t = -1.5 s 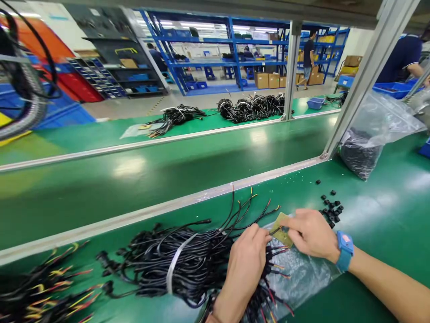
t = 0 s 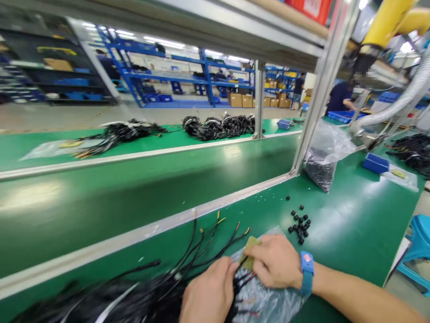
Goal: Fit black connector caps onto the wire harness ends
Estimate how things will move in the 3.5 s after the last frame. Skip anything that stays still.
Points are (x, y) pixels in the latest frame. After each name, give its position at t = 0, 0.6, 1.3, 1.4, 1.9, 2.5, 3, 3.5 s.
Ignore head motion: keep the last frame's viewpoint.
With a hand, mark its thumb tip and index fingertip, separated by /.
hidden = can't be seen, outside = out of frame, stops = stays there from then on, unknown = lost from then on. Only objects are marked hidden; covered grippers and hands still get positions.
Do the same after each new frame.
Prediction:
yellow-green square plate with hole: (251, 252) (255, 256) (255, 258) (255, 258) (255, 263) stops
black cable with colored wire ends: hidden (240, 269) (240, 267) (241, 269) (242, 267) (242, 266) (233, 259) (233, 259)
black connector cap: hidden hidden hidden hidden hidden (261, 241) (257, 242) (252, 243)
right hand: (256, 264)/(247, 260) (262, 261)/(252, 265) (261, 260)/(249, 258) (262, 262)/(249, 261) (259, 253)/(250, 249) (255, 245)/(255, 250) (257, 233)/(253, 235) (254, 239)/(249, 244)

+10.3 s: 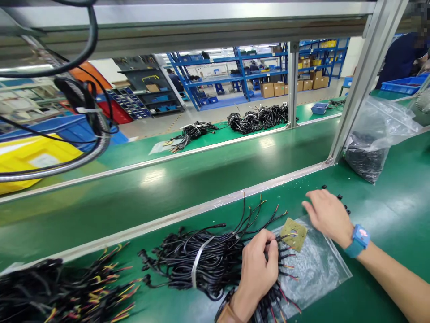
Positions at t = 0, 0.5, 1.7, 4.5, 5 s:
black cable with colored wire ends: hidden (268, 226) (278, 233) stops
left hand: (274, 242)/(275, 250) (272, 240)/(276, 243) (274, 239)/(278, 240) (271, 251)/(277, 251) unknown
right hand: (306, 204)/(308, 201) (326, 201)/(324, 202) (298, 216)/(296, 217) (286, 248)/(277, 244) unknown

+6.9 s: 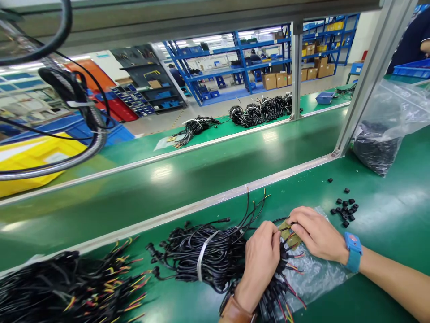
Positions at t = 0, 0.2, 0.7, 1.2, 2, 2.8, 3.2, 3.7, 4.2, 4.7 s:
black connector cap: (293, 223) (293, 224) (292, 226) (292, 227) (295, 211) (293, 214) (290, 225) (288, 232) stops
right hand: (295, 226)/(290, 229) (294, 227)/(290, 230) (294, 229)/(290, 232) (294, 230)/(289, 232) (295, 211)/(292, 210) (294, 214)/(291, 213) (292, 226)/(287, 223) (291, 234)/(289, 239) (288, 236)/(285, 238) (290, 238)/(291, 239)

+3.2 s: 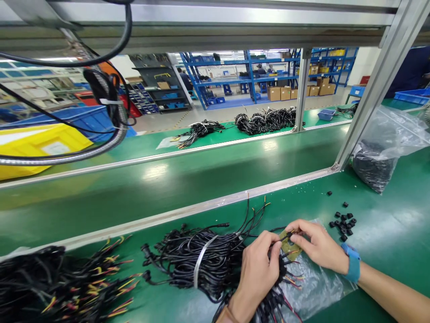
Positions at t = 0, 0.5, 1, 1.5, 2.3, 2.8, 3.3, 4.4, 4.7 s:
black connector cap: (290, 235) (288, 242) (287, 241) (287, 243) stops
right hand: (292, 236)/(287, 233) (290, 245)/(289, 249) (287, 246)/(285, 248) (289, 248)/(290, 249) (288, 250)/(287, 251) (288, 249)/(288, 251) (286, 249)/(285, 252) (284, 247)/(282, 248) (286, 248)/(283, 247)

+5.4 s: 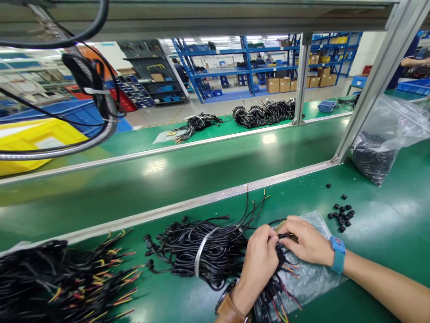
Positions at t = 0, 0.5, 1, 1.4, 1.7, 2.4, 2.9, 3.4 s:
yellow-green square plate with hole: (284, 231) (284, 231) (284, 231) (289, 233) (287, 236) (290, 231) stops
black connector cap: hidden hidden hidden (295, 217) (297, 219) (301, 221) (303, 223) (305, 221)
left hand: (273, 237)/(275, 246) (275, 233)/(276, 245) (272, 231)/(277, 228) (272, 232)/(277, 241) (270, 232)/(274, 242) (278, 236)/(277, 247) (274, 239)/(278, 238) (275, 233)/(278, 240)
right hand: (282, 239)/(281, 241) (320, 189)/(316, 181) (321, 188)/(316, 184) (295, 221)/(291, 221) (292, 233)/(288, 235) (298, 221)/(285, 219) (297, 221)/(304, 226) (300, 221)/(301, 226)

